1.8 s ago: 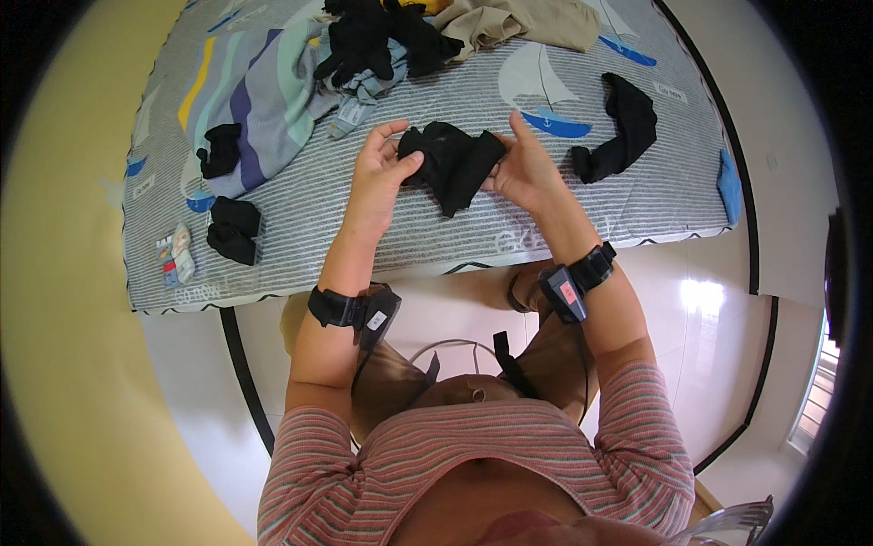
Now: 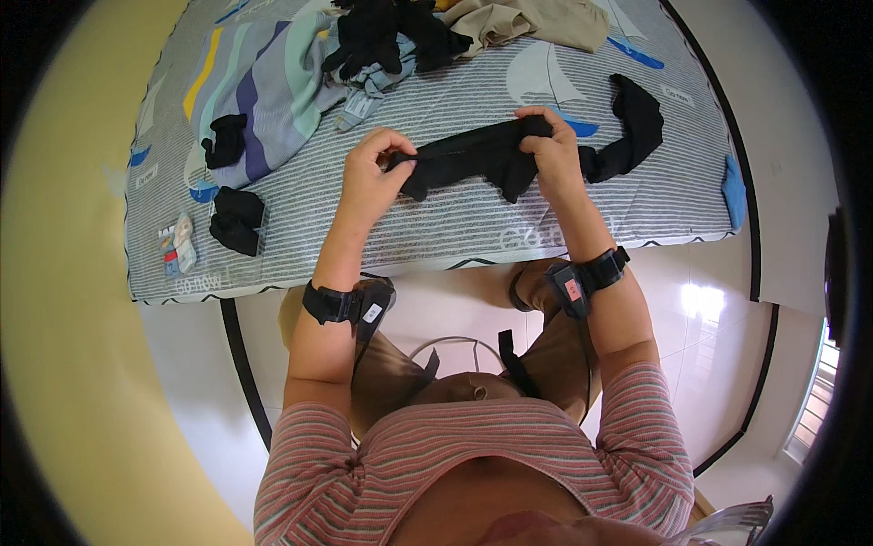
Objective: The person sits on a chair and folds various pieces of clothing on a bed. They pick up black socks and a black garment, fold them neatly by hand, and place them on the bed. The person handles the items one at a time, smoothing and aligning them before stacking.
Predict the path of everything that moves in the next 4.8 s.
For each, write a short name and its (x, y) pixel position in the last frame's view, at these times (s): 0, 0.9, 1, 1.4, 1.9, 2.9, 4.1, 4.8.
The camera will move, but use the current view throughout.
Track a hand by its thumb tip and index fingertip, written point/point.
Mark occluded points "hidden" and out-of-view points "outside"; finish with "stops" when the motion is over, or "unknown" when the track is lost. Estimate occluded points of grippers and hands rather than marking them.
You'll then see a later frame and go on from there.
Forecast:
black arm sleeve: (467, 150) (461, 160) (460, 161) (469, 165) (461, 158) (461, 152) (439, 170) (458, 162)
black arm sleeve: (471, 162) (465, 178) (464, 179) (472, 180) (463, 178) (459, 179) (441, 182) (460, 174)
left hand: (413, 163)/(409, 151) (361, 140)/(361, 133) (363, 143)/(362, 133) (407, 158)/(393, 151) (390, 153)/(392, 135) (387, 154)/(386, 95) (387, 173)/(384, 158) (348, 153)/(349, 151)
right hand: (521, 146)/(514, 115) (514, 157)/(499, 133) (514, 158)/(500, 132) (510, 157)/(499, 133) (511, 158)/(498, 135) (513, 157)/(499, 134) (522, 137)/(530, 108) (576, 135)/(578, 124)

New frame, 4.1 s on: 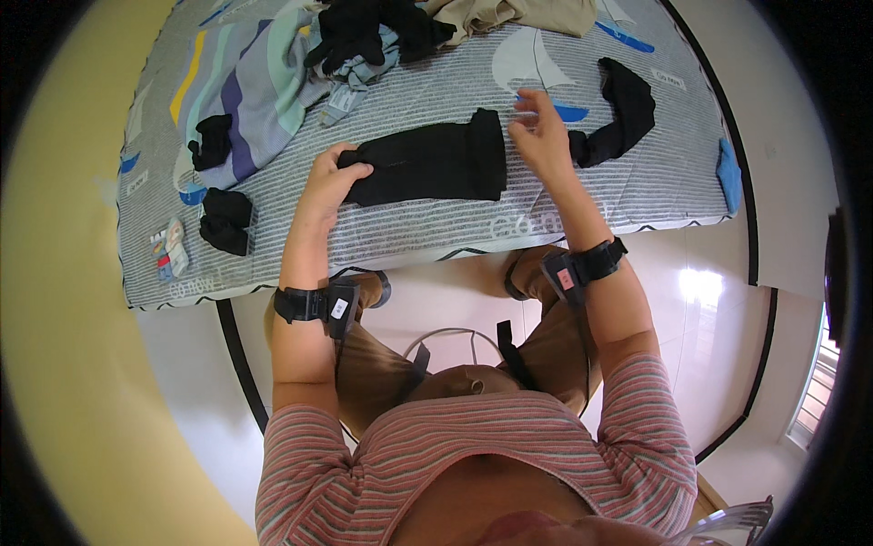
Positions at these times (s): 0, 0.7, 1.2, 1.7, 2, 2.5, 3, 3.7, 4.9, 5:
black arm sleeve: (426, 161) (445, 152) (441, 153) (441, 135) (443, 143) stops
black arm sleeve: (428, 173) (447, 164) (443, 165) (444, 156) (448, 159) (446, 170) (444, 174) (442, 205) (448, 208) (448, 210)
left hand: (372, 167)/(369, 152) (333, 149)/(334, 147) (343, 156)/(336, 150) (333, 161)/(325, 156) (334, 189)/(330, 194) (325, 213)/(337, 211) (352, 197)/(338, 198) (323, 220)/(330, 198) (339, 254)/(342, 223) (351, 246)/(347, 222)
right hand: (508, 124)/(516, 94) (564, 119)/(565, 108) (546, 138)/(552, 123) (575, 131)/(576, 129) (595, 137)/(599, 135) (569, 166)/(562, 161) (545, 169)/(554, 172) (554, 208)/(546, 198) (569, 194)/(565, 166) (570, 197)/(565, 169)

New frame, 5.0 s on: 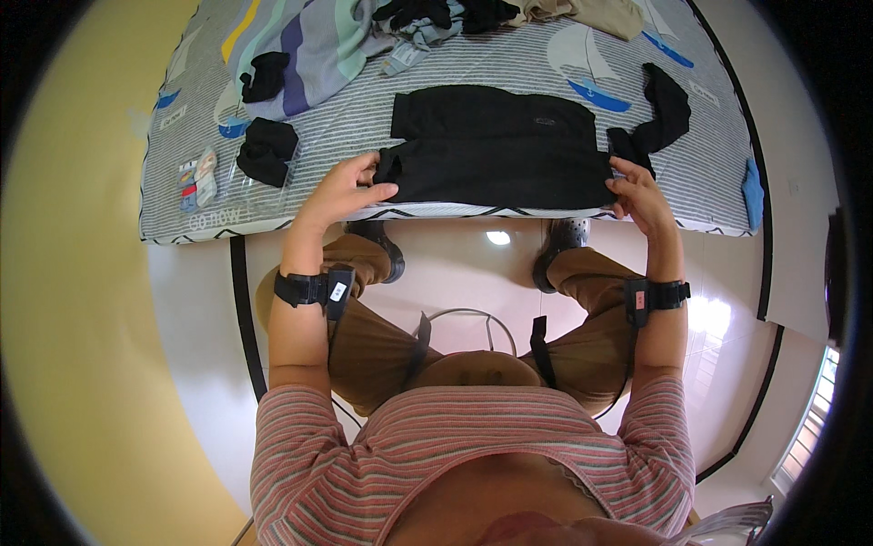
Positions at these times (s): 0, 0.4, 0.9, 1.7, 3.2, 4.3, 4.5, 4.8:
black arm sleeve: (495, 173) (490, 172) (488, 175) (487, 175) (465, 171) (474, 186) (485, 188) (485, 188)
left hand: (395, 191)/(393, 170) (379, 159)/(372, 156) (384, 191)/(384, 153) (382, 165)/(362, 170) (358, 157)/(358, 147) (360, 199)/(368, 137) (358, 197)/(362, 140) (364, 178)/(370, 151)
right hand: (609, 182)/(606, 158) (607, 188)/(605, 161) (607, 188)/(605, 161) (609, 188)/(606, 168) (431, 197)/(426, 190) (581, 177)/(577, 161) (607, 158)/(603, 146) (593, 160)/(594, 146)

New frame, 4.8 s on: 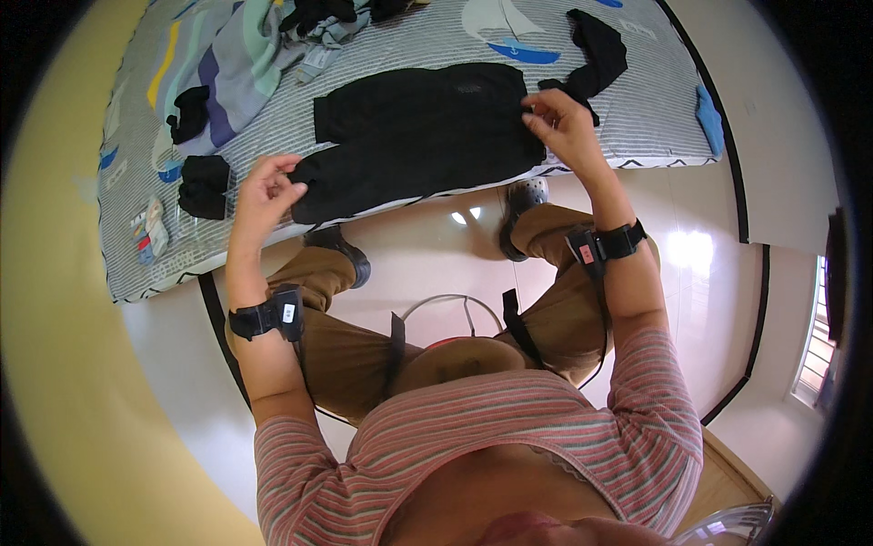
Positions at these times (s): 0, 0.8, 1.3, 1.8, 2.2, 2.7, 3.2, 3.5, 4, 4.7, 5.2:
black arm sleeve: (420, 96) (417, 100) (411, 80) (404, 102) (413, 142) (415, 161) (431, 171) (496, 174) (412, 170) (394, 166) (420, 148)
left hand: (301, 191)/(301, 163) (333, 123)/(321, 107) (299, 114)/(295, 89) (285, 143)/(287, 103) (291, 205)/(307, 192) (308, 184)/(300, 178) (331, 228)/(342, 174) (453, 144)/(440, 82) (381, 133)/(388, 115) (252, 170)/(252, 153) (304, 179)/(300, 147)
right hand: (529, 118)/(528, 104) (508, 90)/(518, 90) (526, 63)/(521, 38) (542, 86)/(530, 69) (553, 138)/(531, 126) (523, 133)/(522, 105) (540, 123)/(540, 56) (513, 154)/(470, 52) (444, 237)/(409, 195) (491, 168)/(483, 156) (517, 102)/(514, 100)

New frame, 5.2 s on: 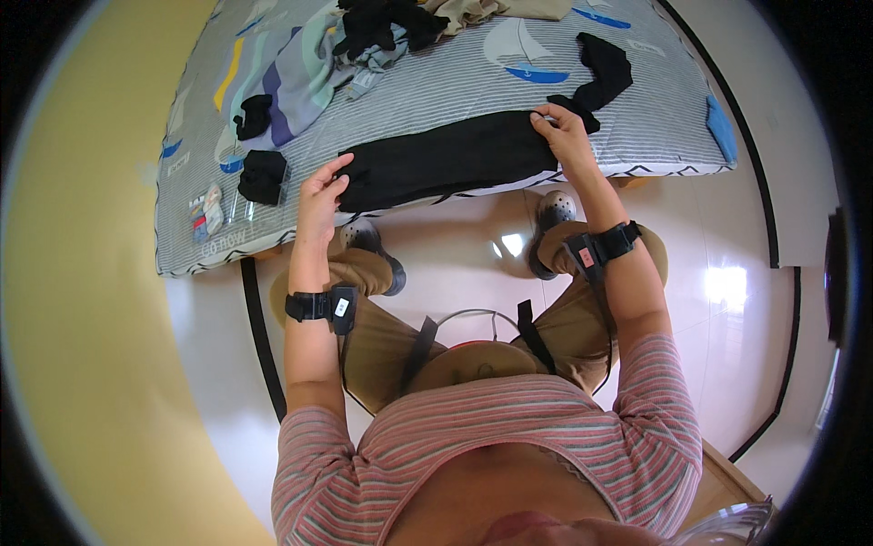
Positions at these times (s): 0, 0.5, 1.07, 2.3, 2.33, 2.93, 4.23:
black arm sleeve: (447, 156) (443, 153) (436, 115) (421, 128) (420, 128) (430, 128) (443, 125)
black arm sleeve: (422, 165) (422, 165) (422, 165) (420, 121) (419, 120) (428, 121) (437, 114)
left hand: (350, 176)/(348, 150) (344, 173)/(342, 149) (355, 148)/(342, 131) (331, 131)/(331, 137) (330, 132)/(330, 138) (359, 137)/(352, 130) (382, 149)/(370, 139)
right hand: (529, 117)/(528, 116) (529, 122)/(524, 105) (524, 107)/(539, 91) (509, 109)/(521, 94) (513, 105)/(527, 93) (510, 117)/(534, 105) (521, 79)/(534, 52)

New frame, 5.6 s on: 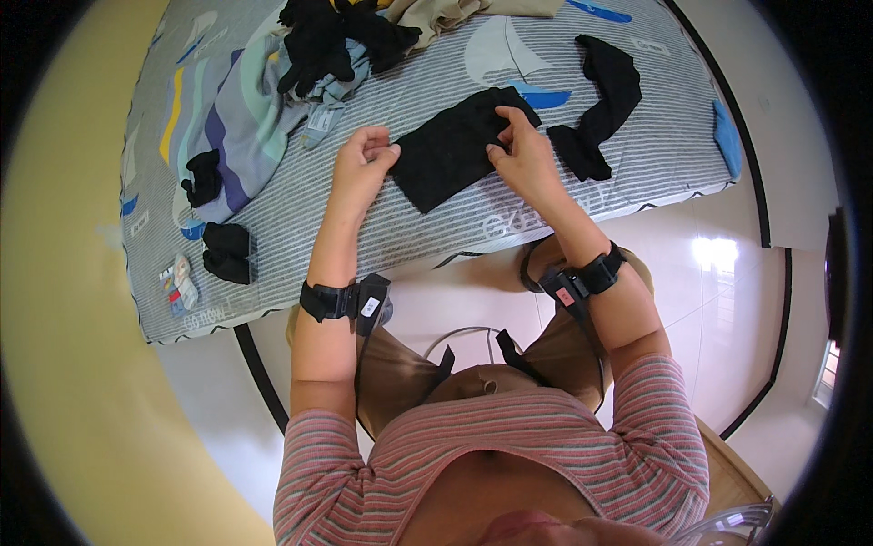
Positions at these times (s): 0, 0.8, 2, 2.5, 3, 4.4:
black arm sleeve: (457, 147) (425, 178) (428, 172) stops
black arm sleeve: (460, 153) (425, 181) (428, 175) stops
left hand: (396, 144)/(390, 133) (393, 218)/(377, 183) (396, 205)/(391, 192) (395, 221)/(398, 194) (395, 209)/(394, 195) (397, 184)/(393, 174)
right hand: (490, 146)/(502, 112) (456, 158)/(463, 117) (460, 220)/(459, 194) (455, 227)/(456, 207) (461, 208)/(463, 195) (451, 176)/(465, 172)

